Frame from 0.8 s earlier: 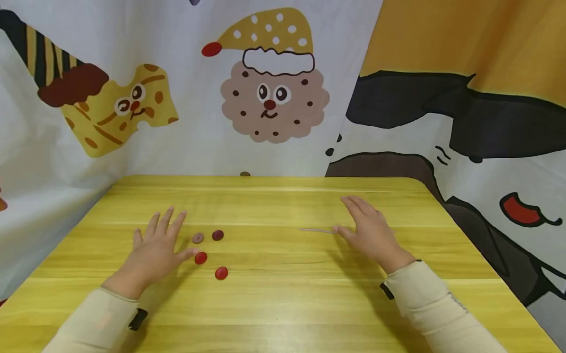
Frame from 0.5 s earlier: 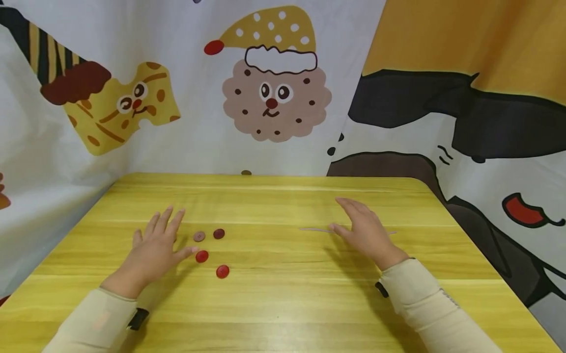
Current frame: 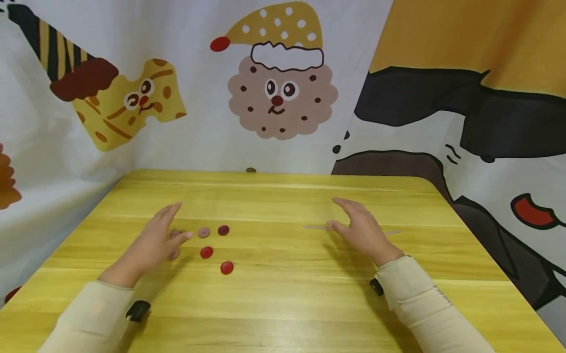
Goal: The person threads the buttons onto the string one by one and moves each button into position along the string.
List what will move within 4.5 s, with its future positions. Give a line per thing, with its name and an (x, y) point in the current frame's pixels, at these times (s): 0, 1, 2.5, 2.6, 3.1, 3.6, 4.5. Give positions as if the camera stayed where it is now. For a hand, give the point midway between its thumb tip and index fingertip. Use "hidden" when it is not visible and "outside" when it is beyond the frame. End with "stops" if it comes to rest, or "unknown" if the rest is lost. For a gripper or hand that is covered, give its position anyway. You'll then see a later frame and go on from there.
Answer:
thin pink string: (325, 227) (325, 227) (325, 227) (325, 227) (325, 227) (325, 227) (378, 236)
left hand: (187, 218) (177, 218) (178, 232) (178, 233) (176, 235) stops
right hand: (333, 211) (323, 209) (311, 222) (311, 222) (311, 225) stops

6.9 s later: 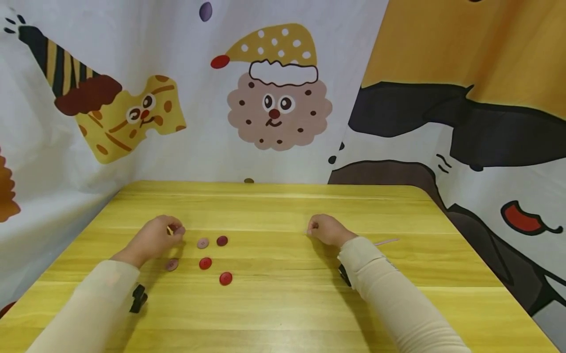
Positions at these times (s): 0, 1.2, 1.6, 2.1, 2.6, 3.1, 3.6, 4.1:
pale pink button: (180, 231) (214, 225) (228, 225) (247, 225) (261, 226) (273, 227) (283, 227) (289, 227)
left hand: (184, 235) (217, 229) (230, 230) (251, 231) (265, 230) (277, 232) (287, 231) (292, 232)

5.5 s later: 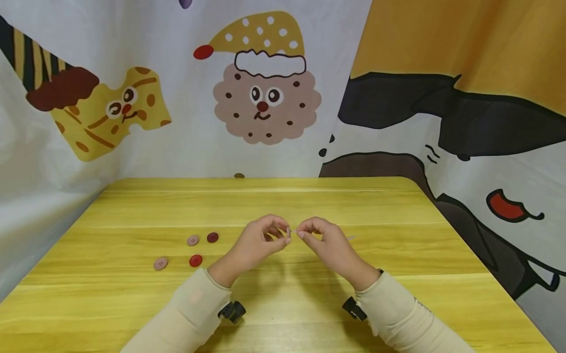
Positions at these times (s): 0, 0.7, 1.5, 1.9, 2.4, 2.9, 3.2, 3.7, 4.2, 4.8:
thin pink string: (349, 238) (348, 239) (348, 239) (348, 239) (348, 239) (349, 239) (348, 239) (346, 240) (294, 233) (294, 233)

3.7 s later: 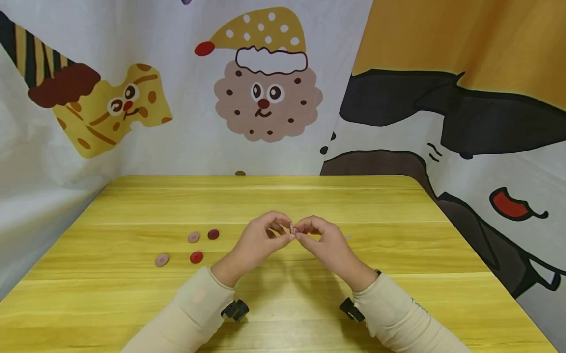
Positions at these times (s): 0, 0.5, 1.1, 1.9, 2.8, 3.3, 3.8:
thin pink string: (347, 237) (295, 230) (295, 230) (294, 231) (345, 239) (285, 230) (286, 229)

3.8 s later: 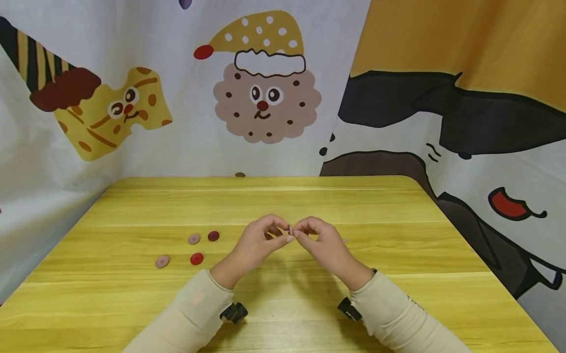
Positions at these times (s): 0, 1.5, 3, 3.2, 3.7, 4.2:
pale pink button: (291, 231) (290, 234) (286, 241) (287, 243) (291, 247) (293, 247)
thin pink string: (286, 230) (288, 230) (299, 256) stops

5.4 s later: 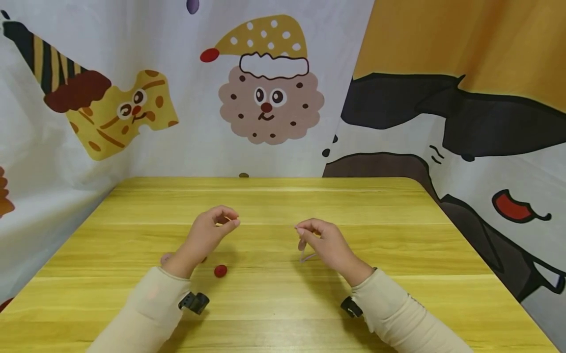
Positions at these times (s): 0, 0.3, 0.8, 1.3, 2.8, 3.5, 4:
left hand: (239, 222) (223, 222) (200, 221) (184, 230) (170, 259) stops

